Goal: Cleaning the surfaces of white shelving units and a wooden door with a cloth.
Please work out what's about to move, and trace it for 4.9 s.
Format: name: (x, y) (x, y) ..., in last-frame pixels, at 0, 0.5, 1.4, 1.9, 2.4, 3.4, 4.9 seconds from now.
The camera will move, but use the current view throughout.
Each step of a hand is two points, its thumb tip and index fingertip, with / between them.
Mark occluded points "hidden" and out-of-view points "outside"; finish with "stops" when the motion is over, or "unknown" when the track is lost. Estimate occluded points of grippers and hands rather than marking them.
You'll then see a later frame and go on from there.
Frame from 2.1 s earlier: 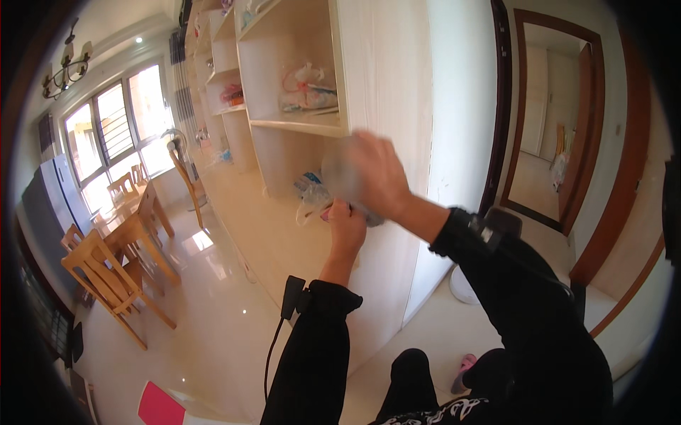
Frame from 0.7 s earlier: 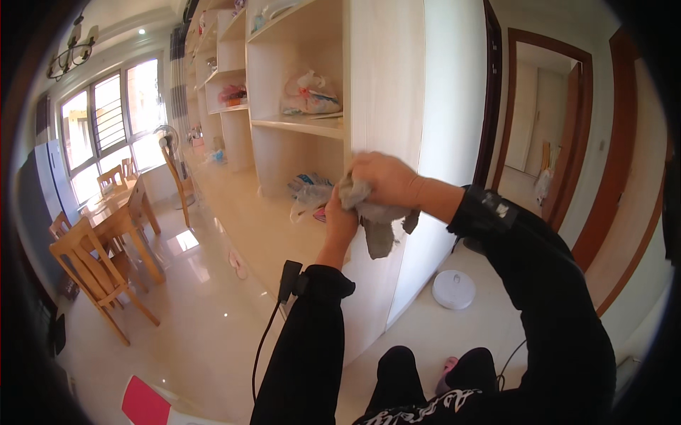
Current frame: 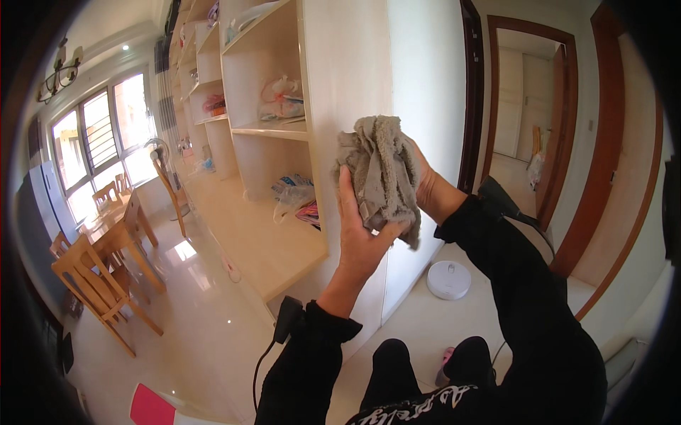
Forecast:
grey cleaning cloth: (380, 175) (314, 164) (302, 34) (347, 254) (304, 103) (445, 323) (415, 337)
left hand: (399, 220)/(342, 170) (322, 176)/(296, 163) (300, 42)/(283, 23) (345, 261)/(337, 239) (303, 111)/(286, 89) (434, 322)/(436, 304) (416, 354)/(411, 329)
right hand: (381, 125)/(360, 132) (392, 251)/(380, 233) (449, 350)/(449, 346) (463, 376)/(464, 375) (465, 374)/(466, 374) (449, 321)/(430, 321) (409, 336)/(398, 338)

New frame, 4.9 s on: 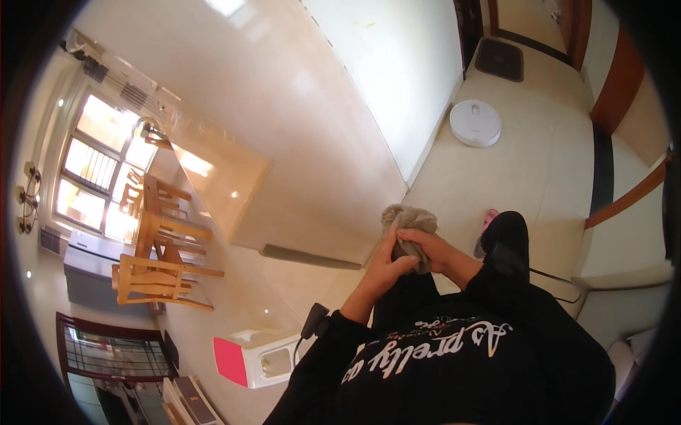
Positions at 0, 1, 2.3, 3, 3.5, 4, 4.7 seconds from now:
grey cleaning cloth: (410, 228) (307, 204) (392, 205) (398, 201) (383, 252) (384, 208) (325, 115)
left hand: (412, 254)/(402, 220) (237, 129)/(261, 122) (166, 168)/(147, 176) (173, 171)/(158, 181) (208, 156)/(188, 165) (214, 154)/(209, 161) (238, 152)/(234, 158)
right hand: (402, 229)/(392, 230) (307, 211)/(298, 200) (389, 200)/(388, 205) (396, 196)/(393, 199) (378, 247)/(373, 251) (380, 201)/(374, 206) (328, 142)/(338, 109)

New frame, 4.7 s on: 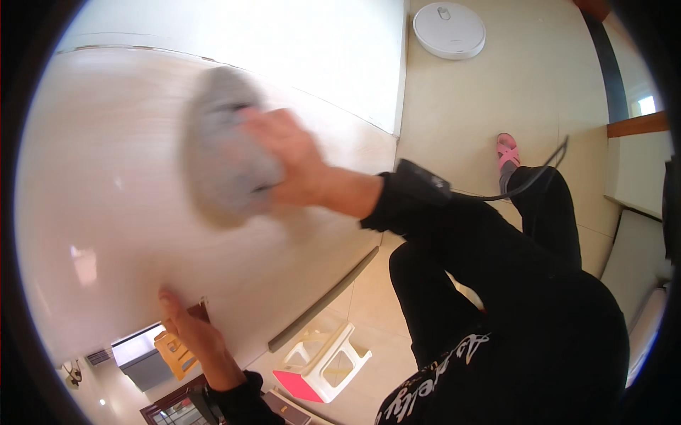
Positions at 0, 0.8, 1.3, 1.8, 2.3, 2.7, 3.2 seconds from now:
grey cleaning cloth: (227, 149) (209, 153) (341, 232) (288, 275) (262, 266) hidden (185, 162)
left hand: (158, 289)/(164, 279) (163, 270)/(177, 263) (159, 274)/(175, 268) (215, 275)/(181, 275) (253, 300)/(223, 256) unknown
right hand: (258, 181)/(240, 130) (237, 200)/(219, 150) (328, 242)/(332, 233) (292, 302)/(278, 267) (516, 257)/(472, 231) (525, 199)/(523, 193) (530, 197)/(527, 192)

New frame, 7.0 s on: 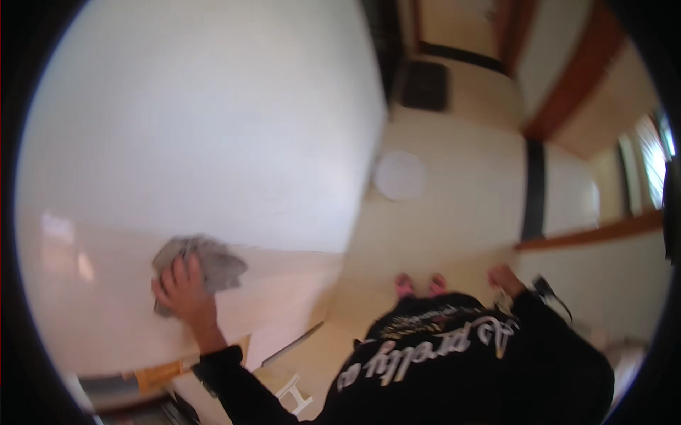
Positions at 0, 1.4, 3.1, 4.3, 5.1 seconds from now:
grey cleaning cloth: (202, 268) hidden hidden (161, 260) (123, 291)
right hand: (489, 279)/(492, 285) (479, 252)/(482, 251) (456, 234)/(460, 233) (491, 244)/(492, 246) (510, 251)/(510, 254)

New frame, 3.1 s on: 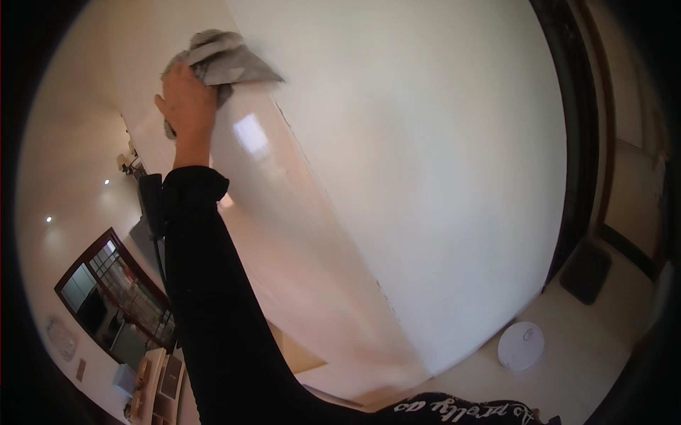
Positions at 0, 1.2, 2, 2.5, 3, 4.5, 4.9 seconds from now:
grey cleaning cloth: (216, 66) (344, 269) (296, 256) hidden hidden (604, 373) hidden
left hand: (204, 79)/(191, 60) (329, 278)/(332, 256) (295, 267)/(292, 247) unknown
right hand: (520, 416)/(523, 417) outside outside outside outside (611, 371)/(602, 370) unknown

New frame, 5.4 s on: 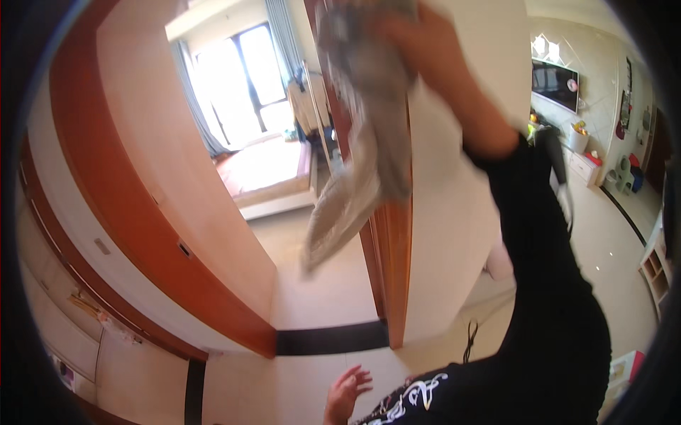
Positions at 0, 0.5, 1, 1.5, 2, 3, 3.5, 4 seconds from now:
grey cleaning cloth: (367, 117) (412, 192) (394, 299) (376, 150) (373, 175) (334, 85) (333, 35) (385, 271)
left hand: (353, 379)/(360, 366) (365, 359)/(372, 350) (385, 355)/(391, 349) (404, 245)/(367, 213) (409, 228)/(391, 207) (357, 109)/(365, 96) (344, 37)/(353, 34) (385, 283)/(391, 277)
right hand: (374, 44)/(375, 16) (360, 84)/(360, 48) (397, 292)/(384, 283) unknown

